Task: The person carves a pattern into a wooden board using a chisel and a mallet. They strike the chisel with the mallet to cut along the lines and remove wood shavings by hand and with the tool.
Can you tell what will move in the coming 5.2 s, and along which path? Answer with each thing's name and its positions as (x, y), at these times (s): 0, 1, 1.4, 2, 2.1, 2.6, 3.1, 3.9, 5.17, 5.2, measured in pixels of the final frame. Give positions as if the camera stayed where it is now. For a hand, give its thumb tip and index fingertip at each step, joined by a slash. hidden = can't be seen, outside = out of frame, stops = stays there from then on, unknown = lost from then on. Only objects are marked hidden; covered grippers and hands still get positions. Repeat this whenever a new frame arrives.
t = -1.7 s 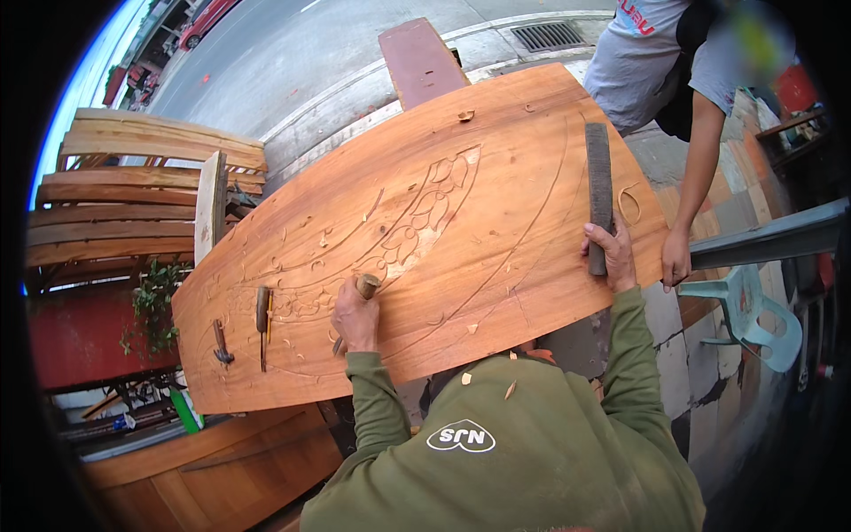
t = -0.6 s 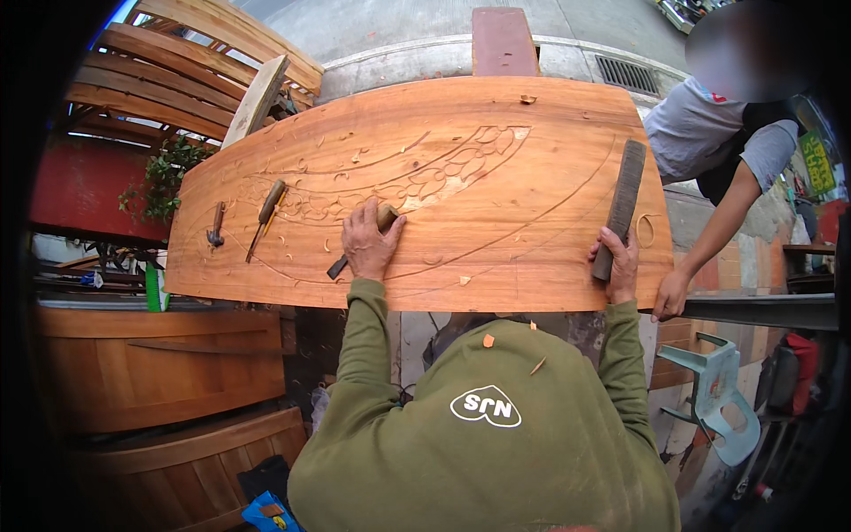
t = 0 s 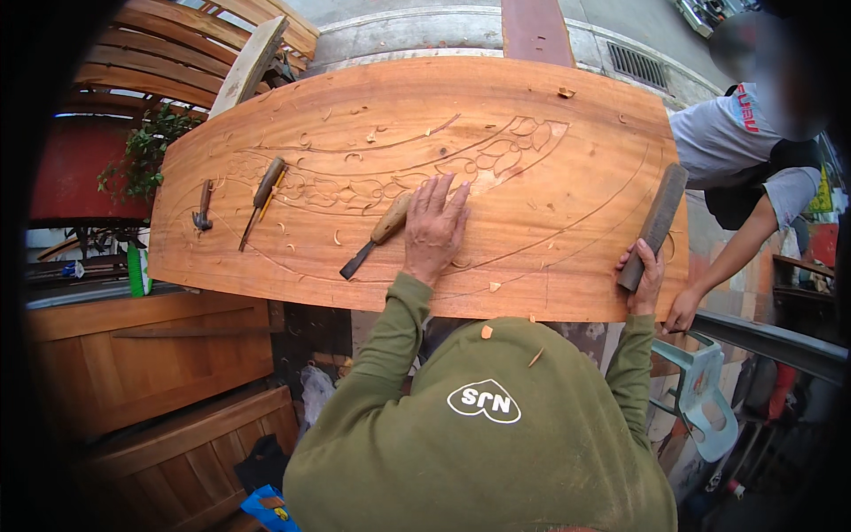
wide chisel with wooden handle: (379, 233) (379, 233) (379, 233) (489, 111) (529, 89) (604, 126) (600, 124) (557, 82) (545, 90) (543, 90)
dark wooden block mallet: (656, 227) (648, 223) (651, 227) (654, 215) (662, 198) (696, 179) (658, 143) (678, 129) hidden hidden
left hand: (469, 212)/(465, 183) (517, 261)/(517, 241) (398, 232)/(374, 212) (498, 89)/(480, 83) (548, 81)/(527, 71) (651, 132)/(633, 115) (647, 126)/(628, 114) (553, 39)/(550, 47) (552, 56)/(546, 60) (551, 57)/(546, 60)
right hand: (642, 242)/(641, 241) (631, 244)/(632, 243) (634, 249)/(636, 245) (643, 245)/(639, 231) (643, 237)/(636, 219) (667, 209)/(675, 197) (650, 171)/(660, 155) (654, 154)/(669, 142) (584, 44)/(569, 16) (583, 42)/(575, 14)

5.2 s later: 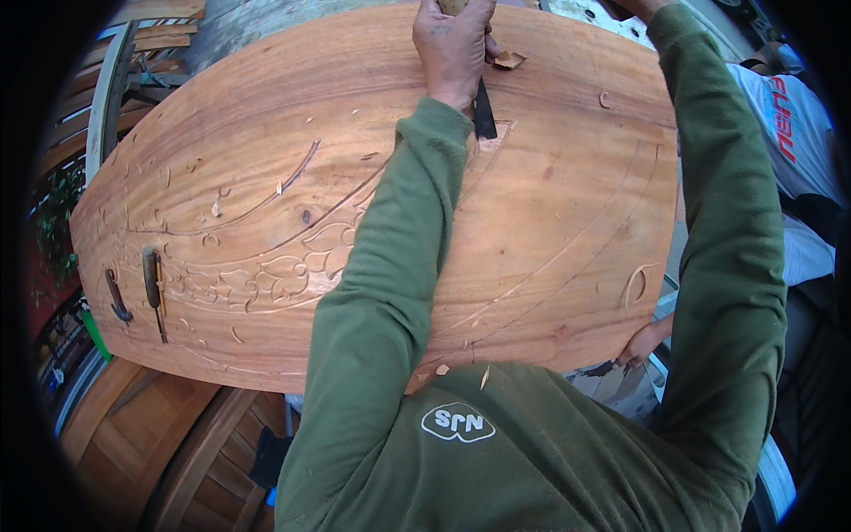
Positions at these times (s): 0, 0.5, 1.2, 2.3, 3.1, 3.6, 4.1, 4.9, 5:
wide chisel with wooden handle: (469, 60) (474, 61) (491, 55) (516, 69) (518, 70) (520, 74) (516, 74) (477, 78) (471, 79)
dark wooden block mallet: hidden hidden (624, 41) (617, 33) (643, 62) (605, 33) (616, 51) (637, 46) (638, 45)
left hand: outside outside/(487, 4) outside (571, 23)/(556, 24) (565, 27)/(550, 31) (565, 27)/(552, 32) (561, 33)/(543, 38) (510, 22)/(488, 31) (505, 22)/(483, 30)
right hand: outside outside outside (619, 51)/outside (621, 46)/outside (617, 55)/outside (600, 50)/outside (578, 10)/outside (576, 2)/outside

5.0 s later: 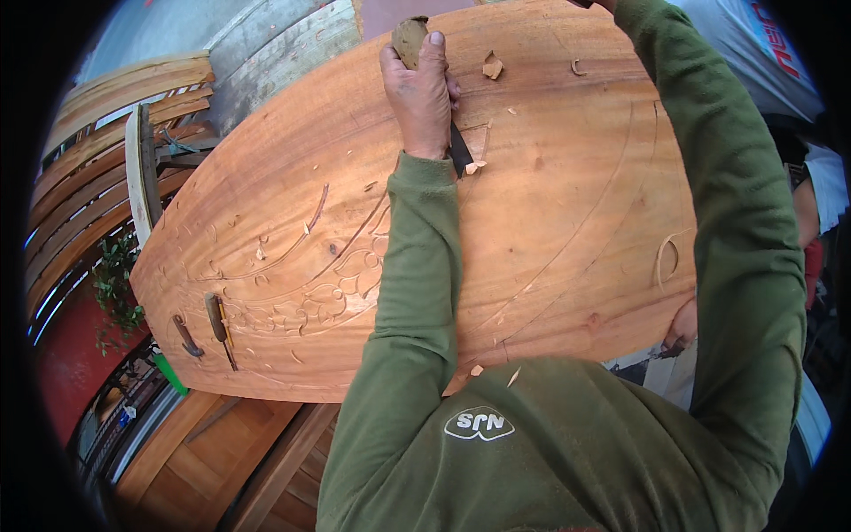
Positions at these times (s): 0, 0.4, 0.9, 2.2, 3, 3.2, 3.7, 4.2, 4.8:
wide chisel with wooden handle: (435, 96) (431, 96) (410, 118) (411, 109) (402, 120) (404, 116) (399, 111) (450, 64) (452, 70)
dark wooden block mallet: (580, 3) outside (360, 20) (355, 30) (342, 47) (266, 37) (407, 4) (614, 31) (622, 41)
left hand: (442, 33)/(431, 47) (432, 37)/(415, 50) (394, 61)/(373, 71) (385, 53)/(365, 65) (374, 65)/(356, 73) (376, 66)/(358, 75) (344, 64)/(369, 61) outside/(439, 10) (448, 10)/(448, 26)
right hand: outside outside (436, 1)/outside (442, 3)/outside (430, 2)/outside (399, 2)/outside (489, 35)/outside (599, 80)/(619, 19) outside

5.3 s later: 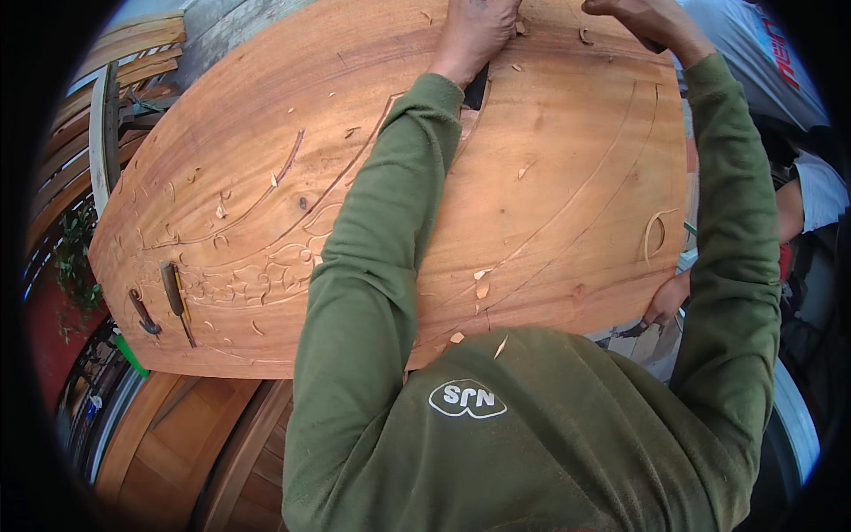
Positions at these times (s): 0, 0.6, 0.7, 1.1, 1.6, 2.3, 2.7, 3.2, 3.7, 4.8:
wide chisel with wooden handle: (484, 40) (535, 58) (542, 66) (565, 109) (283, 153) (276, 253) (266, 244) (261, 236) stops
dark wooden block mallet: (636, 27) (640, 39) (672, 64) (663, 140) (609, 184) (590, 197) (581, 188) stops
left hand: outside (595, 23)/(585, 31) (604, 41)/(592, 46) (617, 114)/(607, 118) (333, 127)/(279, 98) (296, 222)/(257, 221) (286, 210)/(238, 212) (277, 204)/(235, 207) (275, 202)/(229, 207) (277, 206)/(243, 212)
right hand: outside (632, 65)/(657, 20) (644, 84)/(670, 43) (620, 170)/(670, 125) (592, 244)/(642, 190) (586, 241)/(632, 197) (582, 232)/(631, 190) stops

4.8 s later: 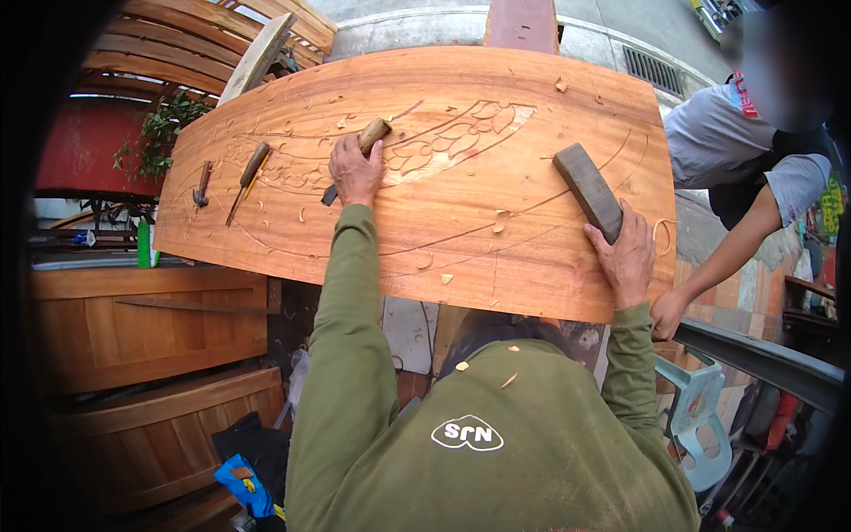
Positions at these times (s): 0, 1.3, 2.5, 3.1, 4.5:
wide chisel with wooden handle: (355, 158) (543, 182) (541, 119) (537, 124) (418, 131)
dark wooden block mallet: (590, 193) (635, 242) (626, 127) (616, 139) (613, 212)
left hand: (381, 144)/(357, 135) (585, 207)/(576, 178) (587, 109)/(562, 107) (578, 130)/(554, 113) (407, 114)/(405, 111)
right hand: (591, 227)/(626, 201) (601, 262)/(611, 263) (619, 160)/(639, 127) (599, 175)/(627, 141) (581, 240)/(606, 221)

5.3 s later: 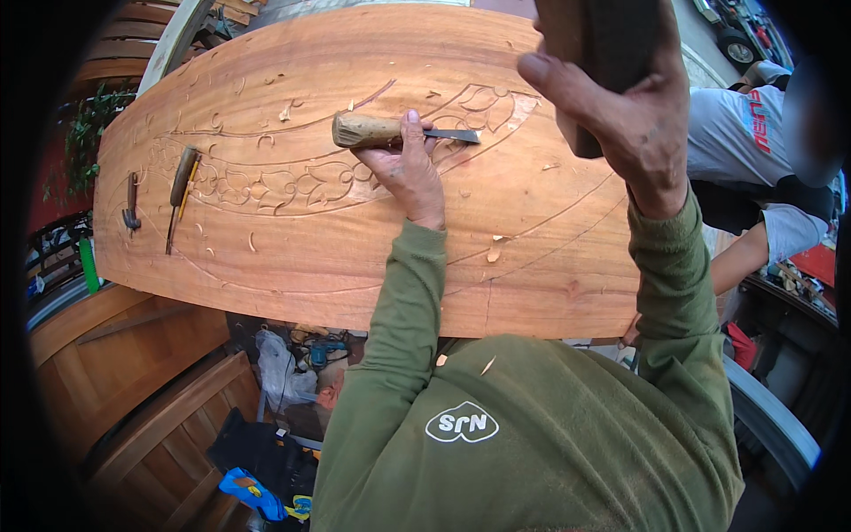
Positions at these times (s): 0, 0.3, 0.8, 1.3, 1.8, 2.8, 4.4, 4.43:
wide chisel with wooden handle: (403, 133) (407, 140) (406, 148) (414, 157) (434, 162) (412, 150) (406, 140) (411, 135)
dark wooden block mallet: (598, 47) (330, 123) (308, 156) (294, 193) (350, 185) (537, 39) (611, 189) (610, 194)
left hand: (411, 117)/(364, 117) (418, 126)/(372, 131) (420, 131)/(370, 136) (430, 140)/(395, 147) (448, 148)/(403, 154) (425, 133)/(378, 135) (375, 95)/(395, 90) (380, 91)/(401, 88)
right hand: (530, 64)/outside (380, 83)/(295, 62) (339, 86)/(276, 124) (346, 131)/(307, 155) (390, 134)/(312, 175) (541, 78)/outside (581, 233)/(599, 194) (579, 239)/(596, 201)

